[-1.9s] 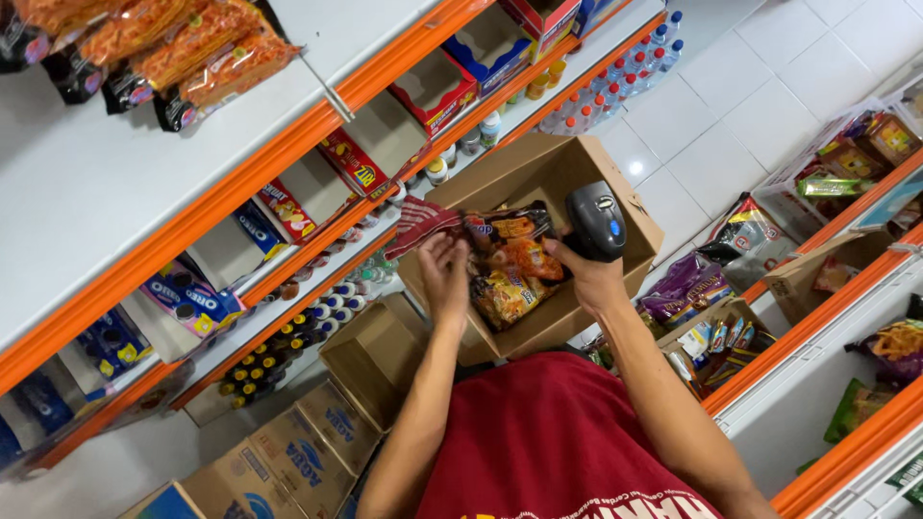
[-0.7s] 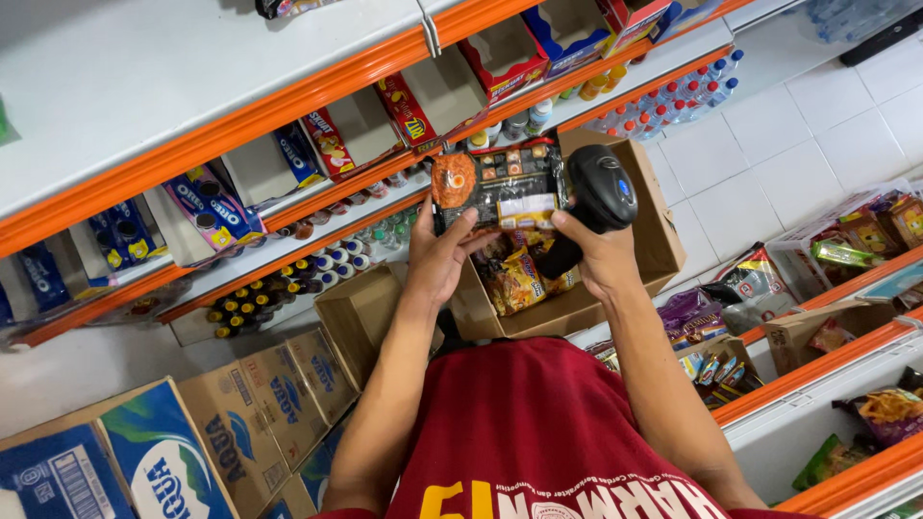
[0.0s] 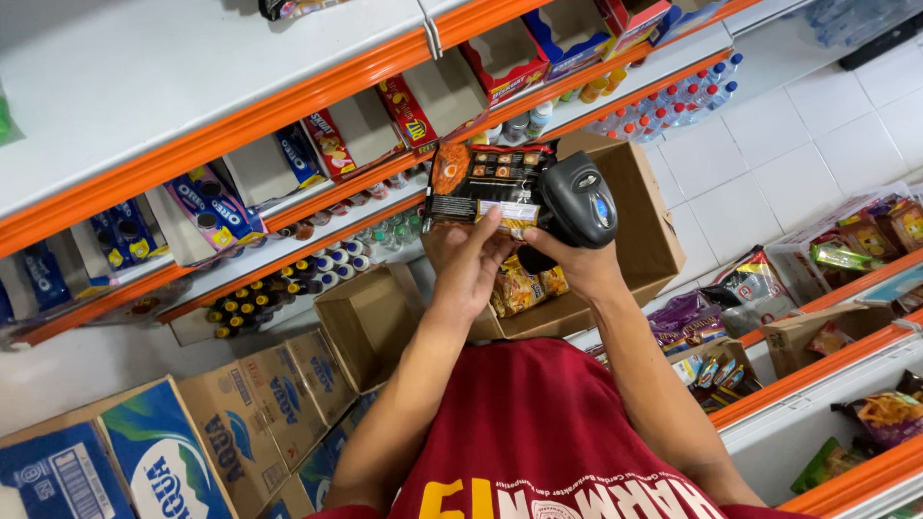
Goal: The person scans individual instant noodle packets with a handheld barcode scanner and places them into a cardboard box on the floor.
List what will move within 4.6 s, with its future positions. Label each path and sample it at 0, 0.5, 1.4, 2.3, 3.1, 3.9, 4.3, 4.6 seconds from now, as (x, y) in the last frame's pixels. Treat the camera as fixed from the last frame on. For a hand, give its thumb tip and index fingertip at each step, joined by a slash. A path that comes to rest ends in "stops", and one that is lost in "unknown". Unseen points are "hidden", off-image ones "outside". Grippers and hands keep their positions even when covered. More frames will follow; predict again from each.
black handheld barcode scanner: (577, 203) (583, 187) (540, 236) outside outside (511, 200) (673, 237) (685, 226)
black and orange noodle packet: (487, 187) (472, 174) (435, 155) outside outside outside hidden hidden
left hand: (489, 214)/(489, 202) (488, 208)/(482, 191) (460, 185)/(452, 172) (300, 60)/outside outside (436, 219)/(440, 214) (519, 256)/(520, 252) (526, 251)/(501, 242)
right hand: (527, 237)/(542, 197) (542, 215)/(556, 195) (512, 264)/(517, 255) outside outside (490, 222)/(497, 180) (644, 239)/(645, 226) (662, 225)/(653, 221)

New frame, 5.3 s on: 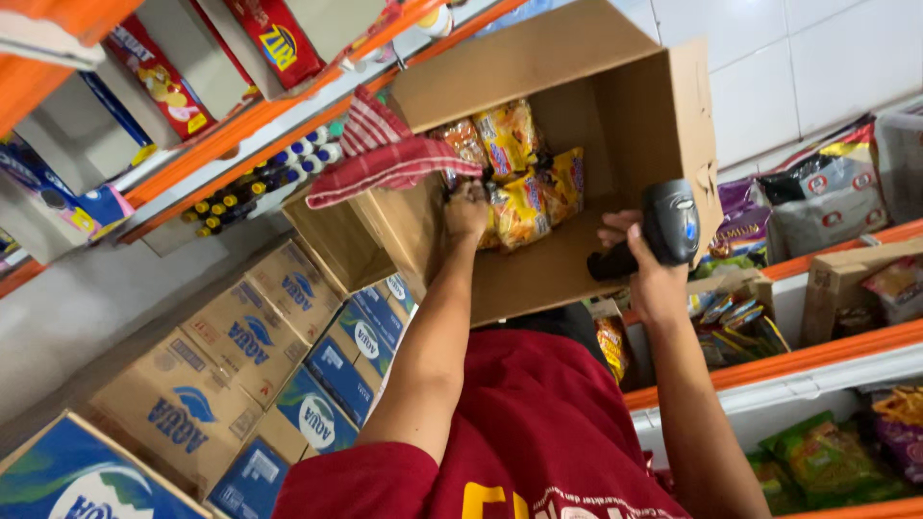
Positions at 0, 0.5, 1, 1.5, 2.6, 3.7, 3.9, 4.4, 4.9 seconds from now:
black handheld barcode scanner: (666, 226) (637, 224) (627, 227) (607, 222) (499, 310) (451, 457) (455, 458) (480, 429) (407, 428)
black and orange noodle packet: (459, 151) (463, 158) (462, 153) (505, 244) (328, 325) (219, 408) (207, 399) (183, 391) (161, 352)
left hand: (480, 184)/(477, 184) (475, 164)/(457, 155) (480, 163)/(443, 155) (502, 257)/(497, 237) (311, 340)/(280, 251) (233, 373)/(282, 332) (264, 368)/(288, 329) (260, 388)/(260, 349) (253, 350)/(238, 306)
right hand: (633, 227)/(626, 215) (605, 232)/(597, 221) (592, 235)/(587, 220) (579, 236)/(586, 221) (438, 336)/(467, 298) (354, 426)/(397, 410) (361, 426)/(403, 413) (374, 405)/(414, 391) (371, 438)/(373, 419)

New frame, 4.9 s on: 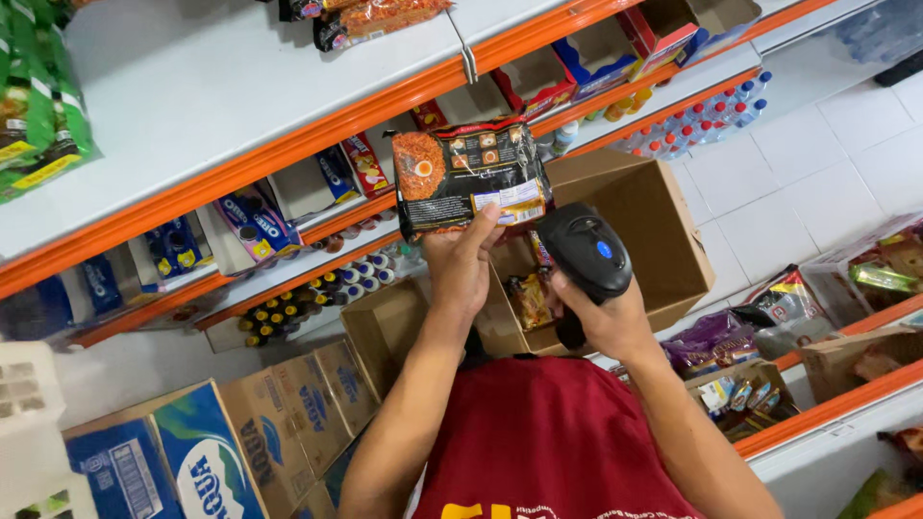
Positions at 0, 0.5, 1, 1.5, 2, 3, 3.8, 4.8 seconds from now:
black handheld barcode scanner: (584, 254) (575, 263) (573, 264) (610, 207) (545, 82) outside outside (620, 234)
black and orange noodle packet: (470, 179) (468, 175) (463, 176) (495, 209) (412, 131) outside outside hidden
left hand: (492, 207)/(481, 189) (491, 206)/(476, 185) (487, 209)/(471, 189) (490, 227)/(458, 191) (409, 204)/(343, 135) outside (306, 2)/outside (502, 288)/(486, 249)
right hand: (556, 275)/(554, 266) (548, 289)/(546, 277) (546, 292)/(549, 278) (560, 246)/(564, 221) (497, 127)/(509, 68) outside (426, 17)/outside (617, 251)/(625, 242)

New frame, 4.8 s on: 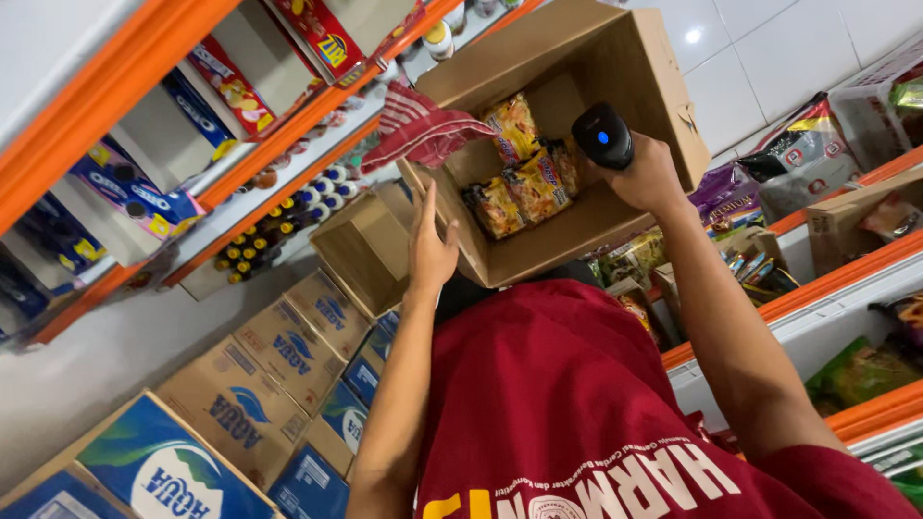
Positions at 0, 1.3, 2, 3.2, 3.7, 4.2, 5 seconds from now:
black handheld barcode scanner: (603, 138) (672, 138) (685, 132) (603, 152) (531, 159) (521, 184) (511, 176)
yellow noodle packet: (537, 187) (559, 174) (602, 137) (530, 188) (401, 199) (363, 223) (385, 189)
left hand: (455, 221)/(429, 177) (531, 177)/(517, 167) (594, 138)/(592, 138) (550, 264)/(514, 199) (388, 239)/(386, 201) (352, 267)/(322, 212) (362, 214)/(383, 202)
right hand: (596, 163)/(609, 148) (658, 144)/(644, 151) (677, 144)/(658, 144) (549, 197)/(564, 160) (492, 201)/(500, 174) (469, 223)/(493, 187) (445, 226)/(474, 186)

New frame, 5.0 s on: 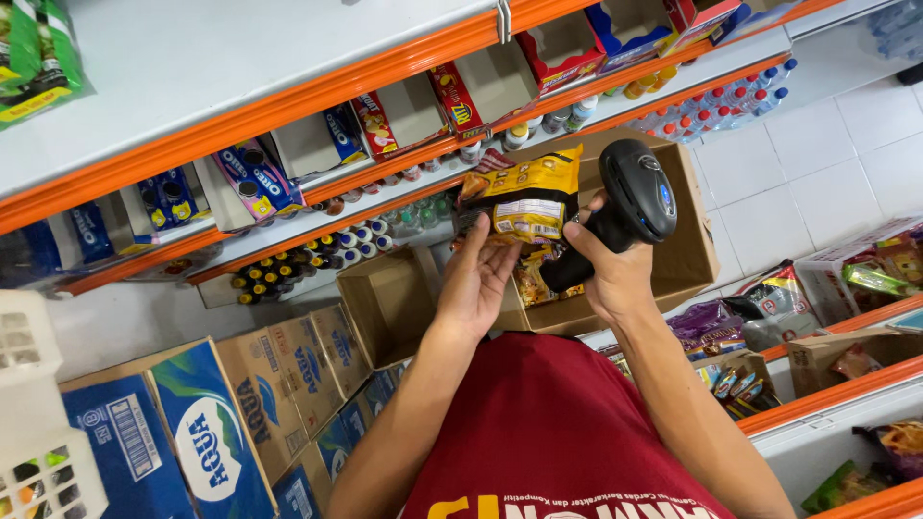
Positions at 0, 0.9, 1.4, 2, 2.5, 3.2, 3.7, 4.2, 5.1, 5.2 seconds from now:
black handheld barcode scanner: (633, 198) (645, 196) (630, 183) (618, 204) (563, 238) (623, 172) (459, 116) (190, 42) (222, 60) (273, 85)
yellow noodle packet: (522, 199) (531, 184) (517, 165) (468, 139) (442, 135) (495, 203) (375, 186) (126, 56) outside outside
left hand: (480, 225)/(491, 222) (521, 220)/(494, 194) (512, 206)/(488, 180) (475, 184)/(467, 165) (454, 180)/(438, 161) (510, 242)/(517, 242) (368, 273)/(318, 242) (119, 117)/(51, 100) (141, 36)/outside (144, 50)/outside
right hand: (567, 233)/(598, 204) (572, 240)/(606, 206) (563, 229)/(593, 195) (581, 232)/(583, 216) (537, 271)/(538, 268) (584, 218)/(589, 162) (420, 177)/(431, 103) (178, 102)/(194, 71) (215, 108)/(228, 76) (264, 133)/(272, 106)

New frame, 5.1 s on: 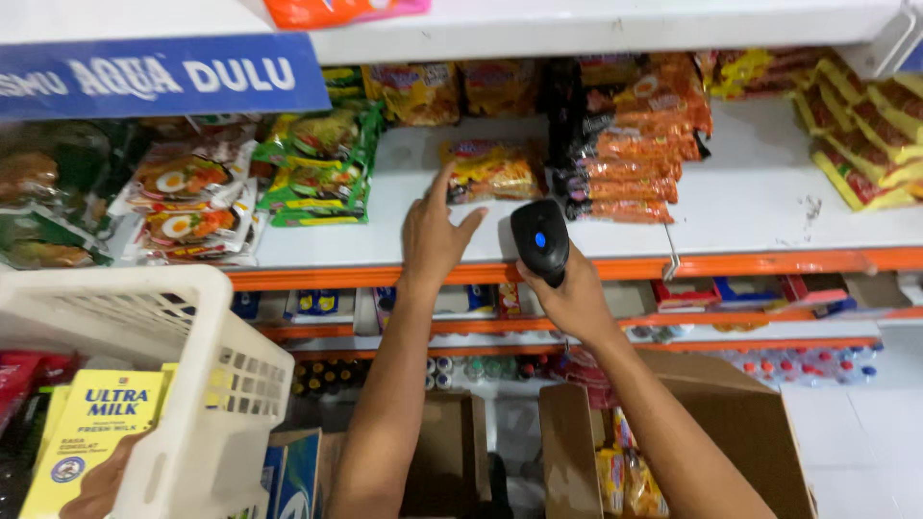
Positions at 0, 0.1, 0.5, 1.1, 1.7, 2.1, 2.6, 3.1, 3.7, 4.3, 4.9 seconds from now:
black handheld barcode scanner: (539, 239) (563, 261) (733, 468) outside outside outside (853, 514) outside outside outside outside
yellow noodle packet: (610, 482) (610, 482) (610, 482) (610, 482) (622, 483) (741, 466) (746, 497) (751, 432) (782, 423) (766, 389) (764, 377)
left hand: (486, 212)/(454, 165) (494, 223)/(459, 181) (649, 456)/(651, 450) (671, 459)/(663, 447) (672, 454)/(666, 450) (756, 469)/(751, 467) (797, 511)/(791, 472) (744, 433)/(737, 411) (793, 458)/(796, 443) (783, 438)/(785, 424) (780, 425)/(785, 416)
right hand: (522, 266)/(534, 248) (544, 289)/(553, 272) (709, 471)/(705, 465) outside outside outside/(786, 518) outside/(800, 495) (813, 518)/(838, 508) (865, 512)/(913, 500) (883, 515)/(892, 503) outside

